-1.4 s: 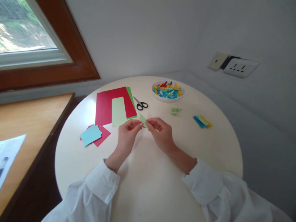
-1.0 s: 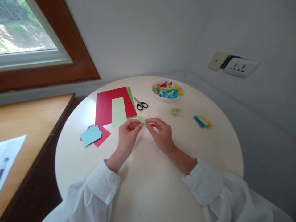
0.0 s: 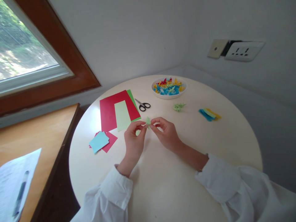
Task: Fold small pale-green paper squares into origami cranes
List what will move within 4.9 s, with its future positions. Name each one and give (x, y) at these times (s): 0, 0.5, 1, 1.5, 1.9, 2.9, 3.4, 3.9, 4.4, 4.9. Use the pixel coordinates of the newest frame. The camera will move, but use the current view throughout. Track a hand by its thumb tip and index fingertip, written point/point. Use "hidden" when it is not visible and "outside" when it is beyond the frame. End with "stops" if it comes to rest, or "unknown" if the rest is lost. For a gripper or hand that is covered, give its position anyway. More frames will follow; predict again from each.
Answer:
left hand: (147, 125)/(145, 123) (146, 125)/(145, 123) (147, 125)/(146, 125) (149, 128)/(147, 131) (149, 129)/(148, 133) (149, 126)/(149, 133) (148, 125)/(149, 130) stops

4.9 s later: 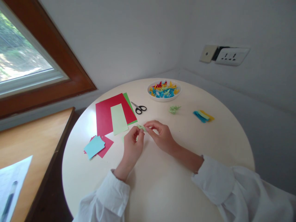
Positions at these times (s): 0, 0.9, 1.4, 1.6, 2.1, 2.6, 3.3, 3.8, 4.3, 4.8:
left hand: (144, 130)/(143, 135) (144, 131)/(145, 135) (144, 131)/(145, 133) (144, 131)/(145, 133) (144, 130)/(145, 134) (145, 128)/(145, 131) (144, 127)/(144, 130) (142, 127)/(140, 124) (142, 129)/(142, 127) (141, 130)/(143, 129)
right hand: (146, 128)/(144, 128) (148, 130)/(145, 128) (146, 129)/(145, 126) (144, 129)/(146, 128) (144, 129)/(149, 123) (144, 130)/(153, 122) (141, 133)/(148, 140) (143, 131)/(144, 134) (147, 127)/(147, 129) (146, 129)/(147, 128)

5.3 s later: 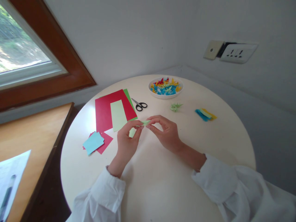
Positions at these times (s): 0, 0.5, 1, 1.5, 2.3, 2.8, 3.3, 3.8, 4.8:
left hand: (142, 127)/(143, 125) (145, 127)/(144, 126) (145, 127)/(143, 126) (145, 126)/(142, 124) (146, 127)/(141, 124) (145, 127)/(140, 124) (145, 126)/(140, 125) (146, 128)/(141, 126) (148, 126)/(140, 125)

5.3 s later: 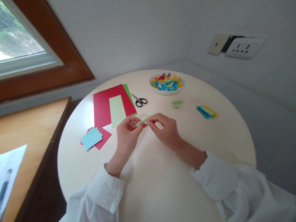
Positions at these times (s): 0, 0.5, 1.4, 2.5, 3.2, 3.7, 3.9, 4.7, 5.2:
right hand: (149, 121)/(147, 123) (149, 121)/(146, 124) (148, 120)/(153, 117) (148, 121)/(145, 122) (148, 121)/(147, 123) (148, 122)/(145, 123) (147, 122)/(145, 123) stops

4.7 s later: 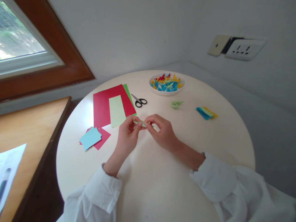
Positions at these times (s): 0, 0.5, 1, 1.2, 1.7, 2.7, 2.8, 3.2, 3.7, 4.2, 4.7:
left hand: (146, 121)/(141, 123) (144, 122)/(142, 124) (144, 123)/(137, 118) (144, 123)/(138, 119) (143, 122)/(144, 122) (141, 119)/(140, 121) (140, 118)/(139, 121) (142, 120)/(143, 126) (138, 120)/(139, 125) (142, 121)/(141, 130) (142, 122)/(139, 127)
right hand: (146, 123)/(145, 125) (147, 123)/(145, 126) (144, 124)/(145, 123) (144, 124)/(145, 122) (144, 123)/(147, 124) (142, 125)/(145, 129) (142, 125)/(146, 130) (144, 123)/(147, 128) (141, 126)/(145, 132) (144, 120)/(147, 130) (145, 127)/(141, 127)

